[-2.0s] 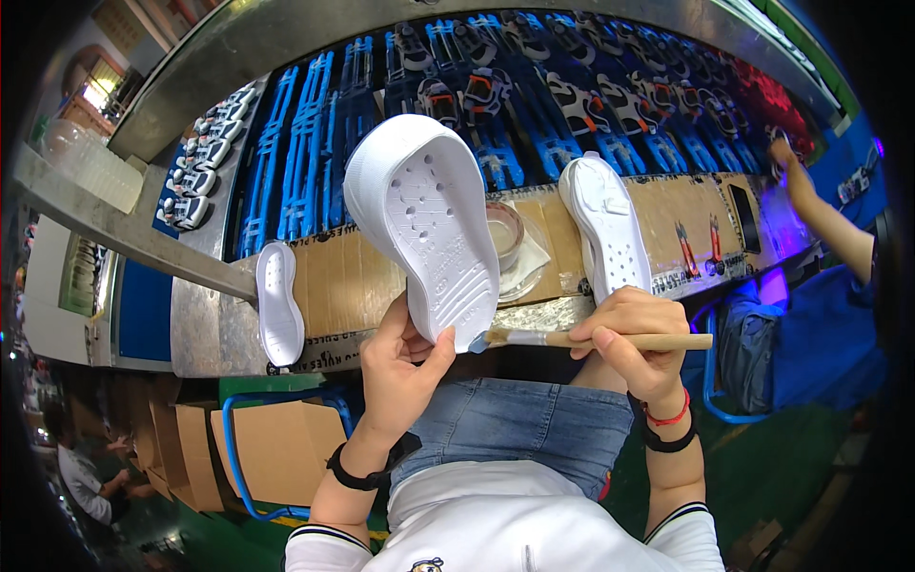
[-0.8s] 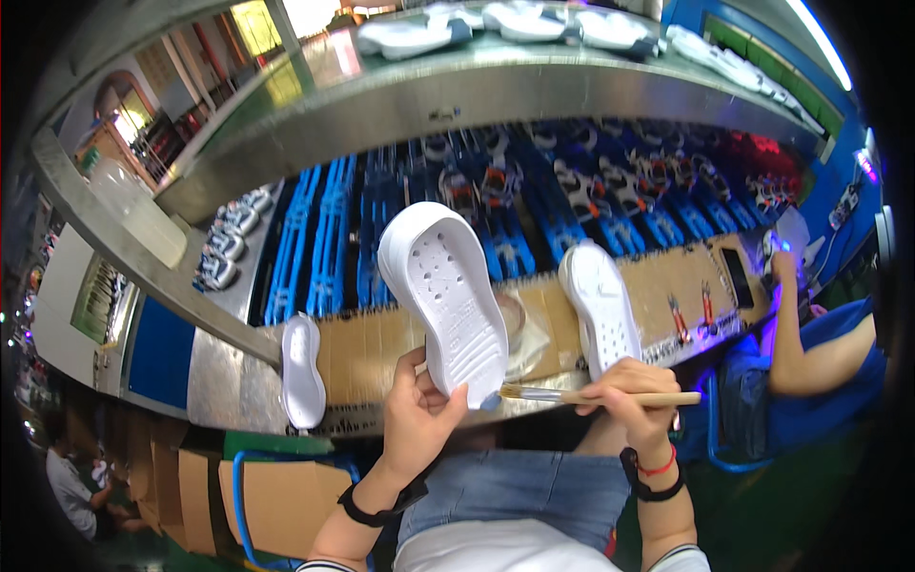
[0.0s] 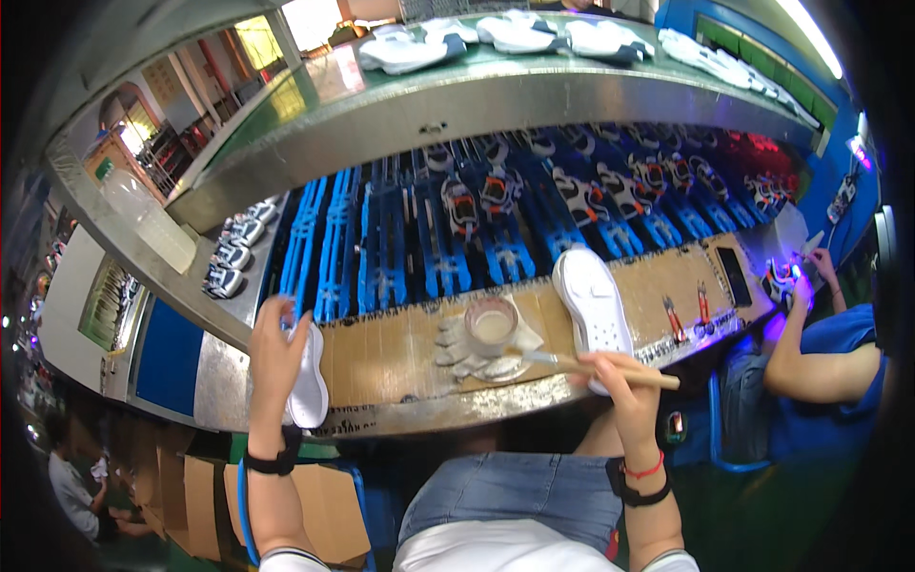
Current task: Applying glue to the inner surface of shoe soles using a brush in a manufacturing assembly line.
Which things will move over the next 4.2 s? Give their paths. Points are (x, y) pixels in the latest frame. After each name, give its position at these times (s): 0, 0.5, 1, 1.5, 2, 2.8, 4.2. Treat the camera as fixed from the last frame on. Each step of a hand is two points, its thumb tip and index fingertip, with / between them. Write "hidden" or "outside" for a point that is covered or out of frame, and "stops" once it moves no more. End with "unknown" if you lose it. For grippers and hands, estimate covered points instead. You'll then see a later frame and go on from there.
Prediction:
wooden-handled glue brush: (598, 369) (534, 327) (552, 318) (545, 377) (536, 391) (543, 384) (612, 383)
white shoe sole: (307, 375) (303, 377) (309, 355) (378, 310) (395, 304) hidden (347, 69)
left hand: (304, 321)/(286, 299) (290, 414)/(285, 408) (326, 402)/(318, 375) (412, 381)/(388, 348) (423, 386)/(400, 355) unknown
right hand: (602, 362)/(585, 360) (521, 328)/(515, 322) (538, 314)/(527, 315) (550, 366)/(531, 367) (535, 382)/(519, 383) (540, 378)/(526, 383) (630, 377)/(605, 376)

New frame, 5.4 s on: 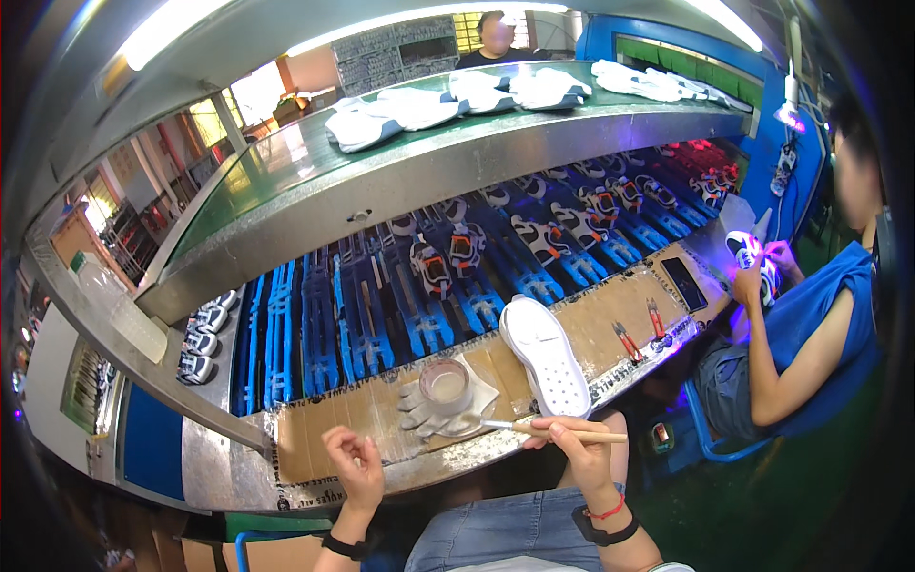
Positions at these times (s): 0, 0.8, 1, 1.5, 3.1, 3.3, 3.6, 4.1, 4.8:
wooden-handled glue brush: (550, 432) (609, 141) (587, 119) (581, 275) (500, 489) (492, 488) (492, 473) (495, 467) (482, 484)
left hand: (374, 443)/(355, 435) (377, 465)/(356, 453) (376, 466)/(354, 454) (379, 465)/(357, 451) (378, 461)/(364, 451) unknown
right hand: (553, 428)/(535, 426) (579, 158)/(575, 135) (566, 134)/(561, 113) (545, 303)/(539, 287) (471, 512)/(488, 512) (480, 516)/(478, 511) (507, 512)/(481, 486) (516, 501)/(488, 478) (484, 516)/(465, 492)

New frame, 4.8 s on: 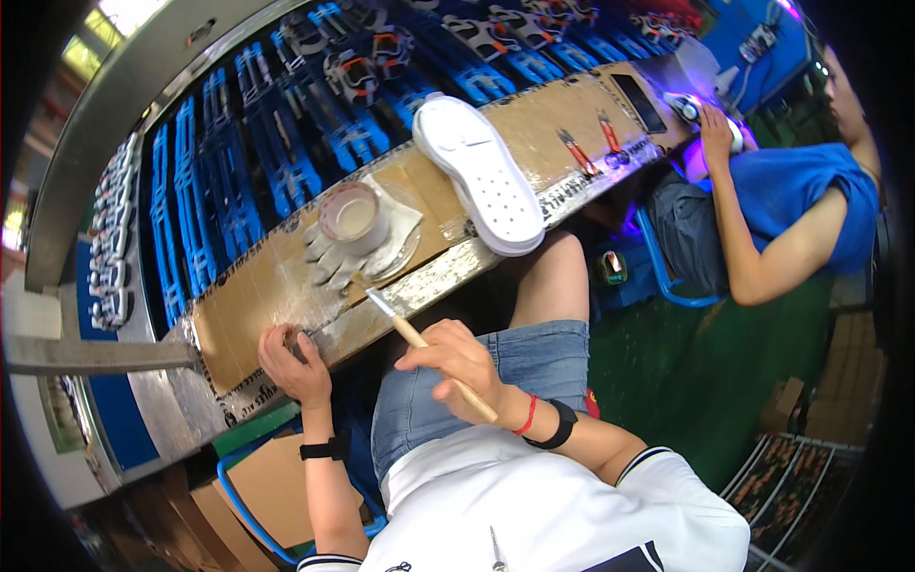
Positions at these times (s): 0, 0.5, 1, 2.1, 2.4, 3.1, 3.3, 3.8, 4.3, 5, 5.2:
wooden-handled glue brush: (426, 350) (433, 373) (432, 393) (435, 375) (440, 360) (420, 311) (398, 317) (408, 354) (421, 364) (457, 367) (442, 370)
stack of white shoe soles: hidden hidden hidden (164, 395) (164, 395) (164, 395) (164, 395) (171, 401) (225, 402) (245, 337) (244, 339)
left hand: (299, 334)/(286, 328) (300, 327)/(285, 320) (298, 323)/(285, 317) (300, 322)/(286, 316) (305, 325)/(293, 319) (257, 399)/(250, 394) (217, 444)/(225, 440) (192, 426)/(199, 419) (255, 457)/(254, 435) (266, 395)/(266, 377) (262, 396)/(263, 379)
right hand: (437, 400)/(407, 361) (425, 425)/(411, 383) (421, 440)/(408, 401) (427, 417)/(413, 386) (428, 396)/(423, 374) (460, 343)/(418, 324) (436, 342)/(404, 327) (418, 387)/(394, 365) (417, 400)/(405, 380) (470, 404)/(428, 378) (440, 404)/(419, 381)

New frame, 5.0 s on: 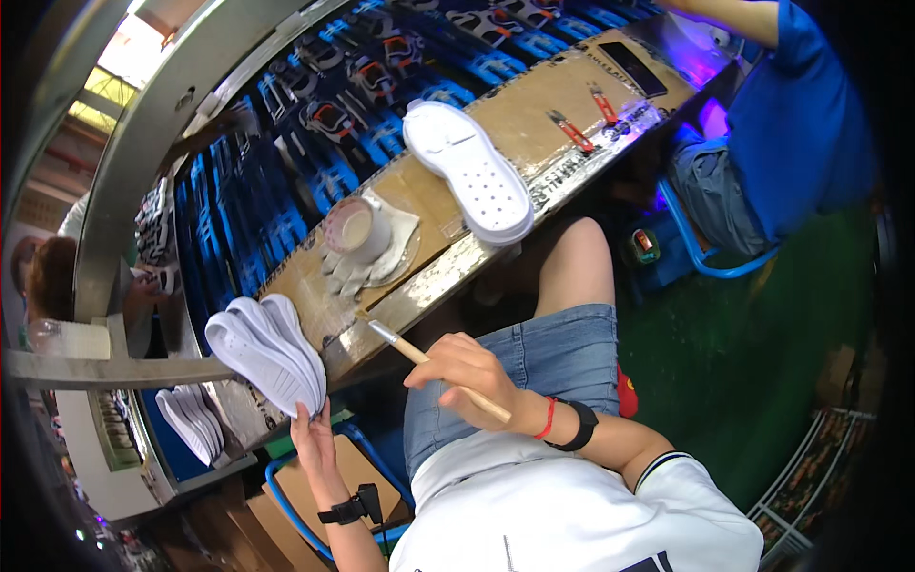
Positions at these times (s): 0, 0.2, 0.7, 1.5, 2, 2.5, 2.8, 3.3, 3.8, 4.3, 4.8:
wooden-handled glue brush: (436, 369) (425, 373) (437, 375) (442, 376) (442, 299) (381, 219) (377, 208) (378, 210) (379, 253) (349, 310) (355, 293)
stack of white shoe soles: (269, 355) (268, 356) (275, 353) (276, 353) (263, 335) (250, 310) (242, 307) stops
white shoe sole: hidden hidden hidden hidden hidden hidden (287, 306) (251, 311) (239, 297) (237, 288) (242, 282)
left hand: (294, 406)/(296, 391) (291, 408)/(294, 393) (286, 400)/(292, 384) (289, 399)/(291, 381) (302, 382)/(291, 366) (319, 358)/(286, 346) (297, 346)/(287, 343) (277, 356)/(266, 332) (293, 337)/(270, 322) stops
right hand: (442, 406)/(415, 381) (418, 405)/(407, 384) (421, 410)/(412, 386) (431, 415)/(417, 387) (449, 323)/(406, 291) (367, 221)/(370, 219) (361, 200)/(368, 215) (365, 211)/(364, 211) (374, 241)/(369, 246) (339, 295)/(339, 303) (343, 275)/(342, 288)

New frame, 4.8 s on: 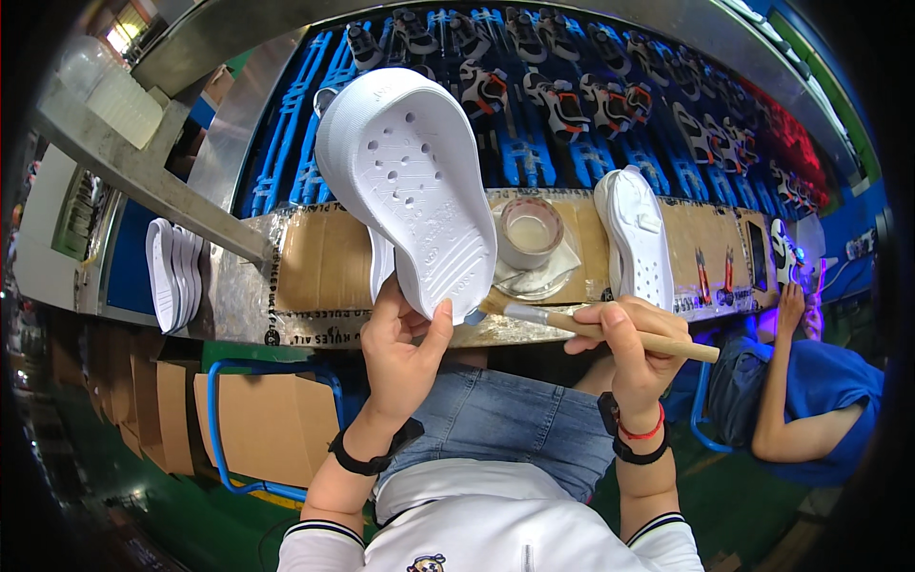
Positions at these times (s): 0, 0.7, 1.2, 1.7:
wooden-handled glue brush: (600, 329) (675, 339) (630, 348) (609, 353)
stack of white shoe soles: (380, 265) (380, 265) (380, 265) (401, 240)
white shoe sole: (415, 193) outside hidden hidden
left hand: (447, 304)/(421, 264) outside (377, 257)/(345, 239) (367, 262)/(358, 260)
right hand: (604, 306)/(583, 311) (708, 333)/(675, 327) (662, 338)/(634, 340) (641, 343)/(613, 343)

